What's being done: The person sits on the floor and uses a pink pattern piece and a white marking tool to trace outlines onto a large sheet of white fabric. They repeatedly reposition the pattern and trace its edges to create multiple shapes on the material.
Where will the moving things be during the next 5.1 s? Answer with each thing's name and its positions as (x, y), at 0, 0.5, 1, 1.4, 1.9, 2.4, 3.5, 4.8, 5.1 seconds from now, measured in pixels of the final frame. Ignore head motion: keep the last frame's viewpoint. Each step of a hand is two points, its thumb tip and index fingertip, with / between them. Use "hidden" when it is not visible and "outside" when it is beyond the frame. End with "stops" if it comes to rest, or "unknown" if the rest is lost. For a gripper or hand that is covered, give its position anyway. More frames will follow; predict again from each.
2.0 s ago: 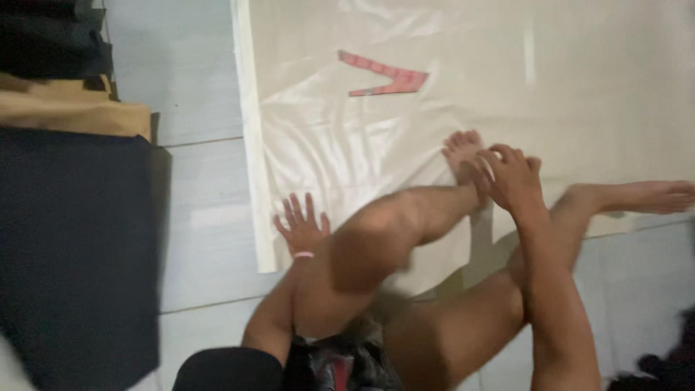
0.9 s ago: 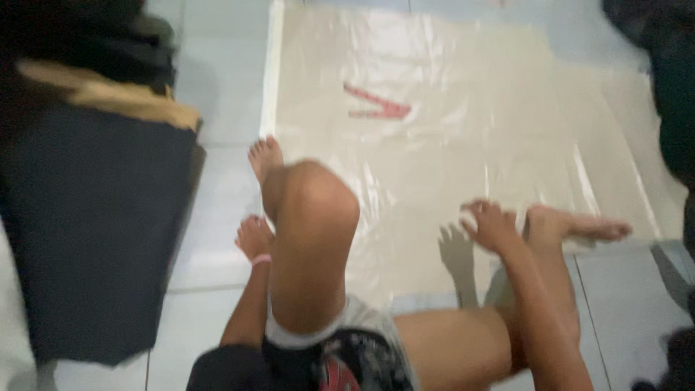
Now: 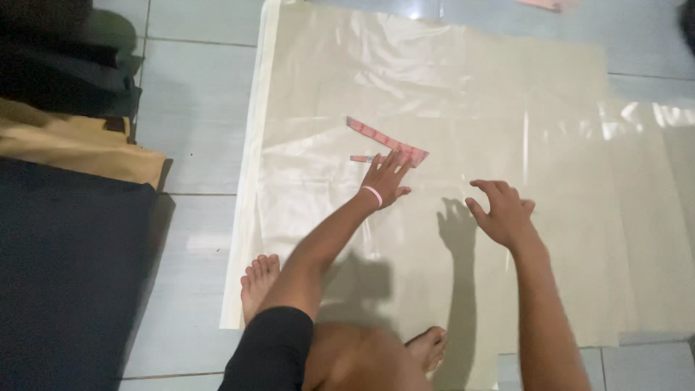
pink V-shaped pattern piece: (397, 150) (305, 221) (288, 222) (287, 224) (291, 224) (290, 223) (289, 222) (288, 221) (303, 210)
left hand: (415, 188)/(416, 151) (286, 233)/(296, 229) (265, 215)/(264, 198) (269, 239)/(272, 196) (275, 245)/(274, 192) (276, 245)/(273, 191) (277, 247)/(275, 193) (276, 244)/(271, 191) (305, 219)/(291, 203)
right hand: (471, 204)/(475, 189) (326, 239)/(333, 204) (299, 242)/(309, 203) (297, 236)/(315, 196) (301, 235)/(317, 194) (301, 236)/(317, 194) (300, 237)/(317, 195) (297, 236)/(315, 194) (316, 209)/(326, 185)

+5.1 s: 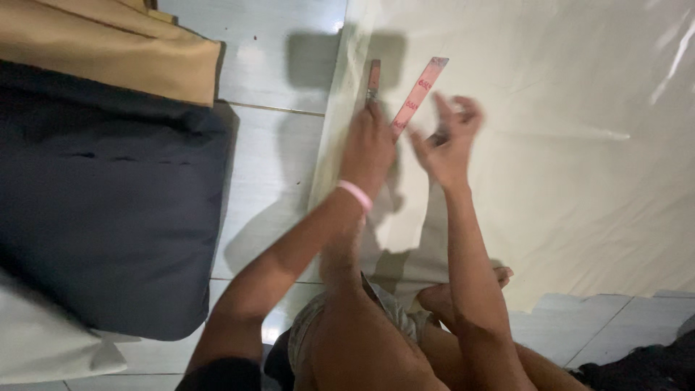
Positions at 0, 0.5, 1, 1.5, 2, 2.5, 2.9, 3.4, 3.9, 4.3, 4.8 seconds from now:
pink V-shaped pattern piece: (400, 124) (412, 109) (407, 116) (386, 141) (387, 140) (390, 134) (389, 132) (386, 134) (402, 111) (411, 99) (393, 128)
thin marking tool: (439, 138) (424, 117) (407, 93) (388, 66) (403, 119) (446, 64) (432, 79) (415, 98) (400, 116) (380, 101) (424, 116)
left hand: (399, 134)/(380, 103) (431, 127)/(431, 121) (363, 158)/(384, 126) (364, 149)/(372, 110) (362, 143)/(378, 109) (370, 143)/(409, 96) (370, 135)/(407, 97) (361, 130)/(403, 98) (376, 148)/(392, 121) (379, 150)/(384, 127) (377, 149)/(400, 138)
right hand: (419, 126)/(443, 91) (381, 154)/(368, 158) (402, 81)/(393, 75) (417, 86)/(400, 71) (420, 131)/(407, 127) (467, 73)/(459, 68) (416, 153)/(401, 138) (367, 200)/(359, 185) (421, 137)/(413, 124) (395, 120)/(388, 104) (445, 132)/(432, 119)

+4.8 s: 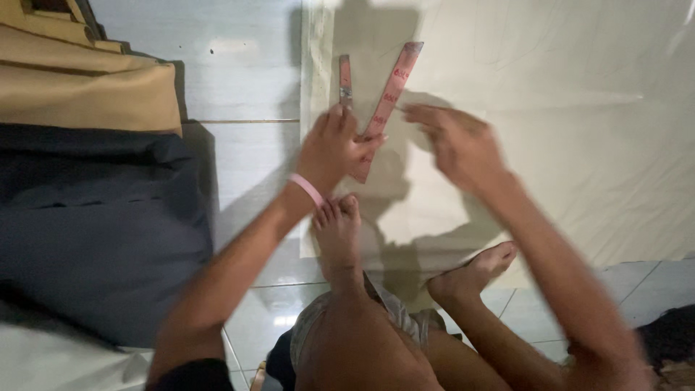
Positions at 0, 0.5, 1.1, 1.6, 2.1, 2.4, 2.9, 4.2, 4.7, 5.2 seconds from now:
pink V-shaped pattern piece: (377, 122) (459, 100) (428, 91) (427, 93) (434, 80) (434, 77) (434, 76) (433, 72) (439, 67) (437, 66)
thin marking tool: (403, 109) (555, 191) hidden hidden hidden hidden (479, 129) (482, 127) (469, 141) hidden
left hand: (363, 145)/(386, 130) (453, 104)/(437, 78) (385, 159)/(406, 104) (376, 171)/(404, 107) (381, 160)/(409, 97) (383, 156)/(410, 94) (383, 155)/(411, 91) (383, 153)/(412, 87) (421, 110)/(422, 72) (395, 135)/(447, 92)
right hand: (428, 123)/(412, 112) (565, 199)/(561, 188) (430, 163)/(447, 121) (431, 161)/(444, 122) (436, 152)/(452, 111) (436, 149)/(452, 107) (435, 145)/(451, 104) (435, 143)/(450, 102) (445, 137)/(465, 98) (405, 152)/(388, 150)

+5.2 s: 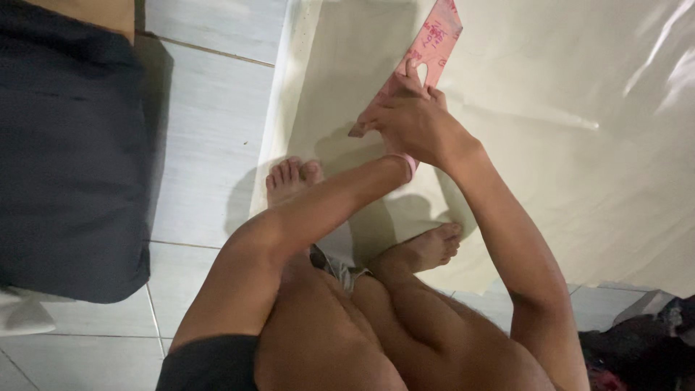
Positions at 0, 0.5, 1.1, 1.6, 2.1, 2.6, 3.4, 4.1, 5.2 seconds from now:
pink V-shaped pattern piece: (426, 56) (427, 58) (422, 60) (430, 58) (429, 58) (432, 59) (430, 60) (426, 61) (411, 139)
thin marking tool: hidden hidden (469, 30) (408, 94) (360, 144) (376, 119) (398, 132) (415, 143) (494, 171)
left hand: (373, 118)/(430, 86) (361, 118)/(426, 91) (403, 110)/(424, 92) (398, 103)/(407, 108) (395, 99)/(407, 105) (381, 109)/(421, 51) (371, 107)/(420, 50) (394, 104)/(415, 101) (421, 110)/(411, 97)
right hand: (379, 133)/(362, 128) (401, 108)/(385, 104) (493, 45)/(486, 40) (448, 133)/(438, 114) (383, 163)/(369, 156) (394, 130)/(385, 128) (427, 102)/(416, 95) (434, 157)/(429, 149) (500, 169)/(498, 163)

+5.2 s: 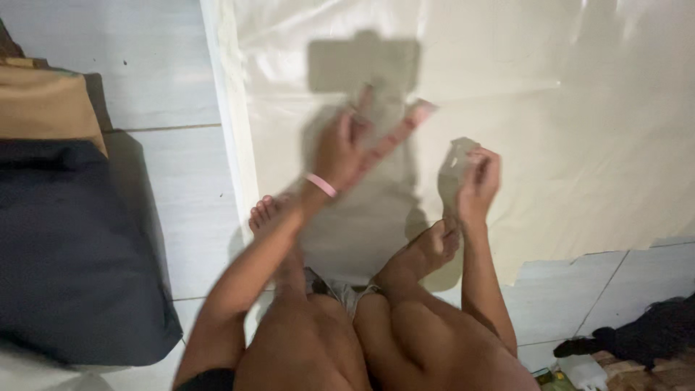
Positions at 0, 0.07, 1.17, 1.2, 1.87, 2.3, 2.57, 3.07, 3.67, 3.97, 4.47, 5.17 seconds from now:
pink V-shaped pattern piece: (375, 152) (399, 155) (397, 141) (397, 141) (396, 140) (396, 138) (401, 139) (415, 117) (419, 109) (414, 118) (400, 138) (406, 127)
thin marking tool: (469, 159) hidden hidden hidden hidden hidden hidden hidden hidden (389, 59) (416, 55) (452, 50)
left hand: (372, 124)/(363, 114) (392, 143)/(379, 119) (380, 169)/(378, 106) (379, 169)/(378, 106) (382, 171)/(377, 104) (386, 169)/(377, 103) (387, 150)/(384, 123) (338, 174)/(345, 148) (400, 146)/(416, 115) (400, 136)/(408, 95) (392, 156)/(388, 90) (383, 126)/(420, 93)
right hand: (473, 155)/(471, 150) (438, 165)/(454, 139) (403, 141)/(435, 90) (403, 141)/(434, 90) (401, 138)/(435, 89) (399, 138)/(434, 87) (406, 139)/(437, 93) (397, 163)/(387, 156) (407, 82)/(395, 78) (410, 65)/(400, 61) (413, 148)/(405, 142) (472, 55)/(464, 48)

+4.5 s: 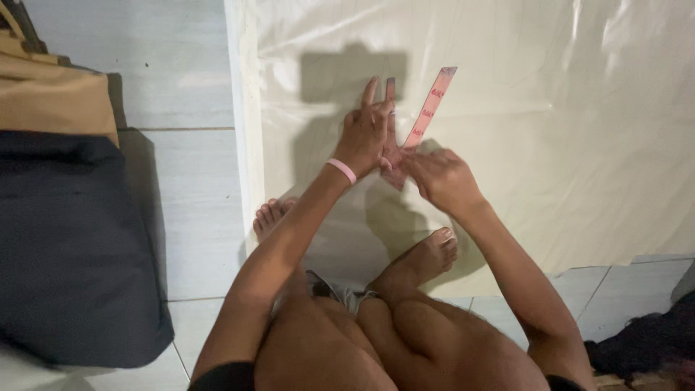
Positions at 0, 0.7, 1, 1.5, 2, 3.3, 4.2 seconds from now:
pink V-shaped pattern piece: (402, 151) (407, 141) (406, 141) (403, 146) (396, 149) (462, 130) (451, 103)
thin marking tool: (422, 75) (455, 72) (454, 83) (379, 187) (409, 151) (481, 180) (499, 130)
left hand: (393, 167)/(392, 105) (385, 139)/(422, 109) (385, 145)/(422, 110) (377, 129)/(419, 109) (380, 160)/(390, 85) (468, 165)/(462, 156) (409, 167)/(427, 111)
right hand: (416, 160)/(408, 154) (473, 78)/(466, 71) (464, 99)/(456, 90) (402, 203)/(390, 199) (426, 161)/(417, 154) (459, 182)/(479, 155) (453, 146)/(467, 114)

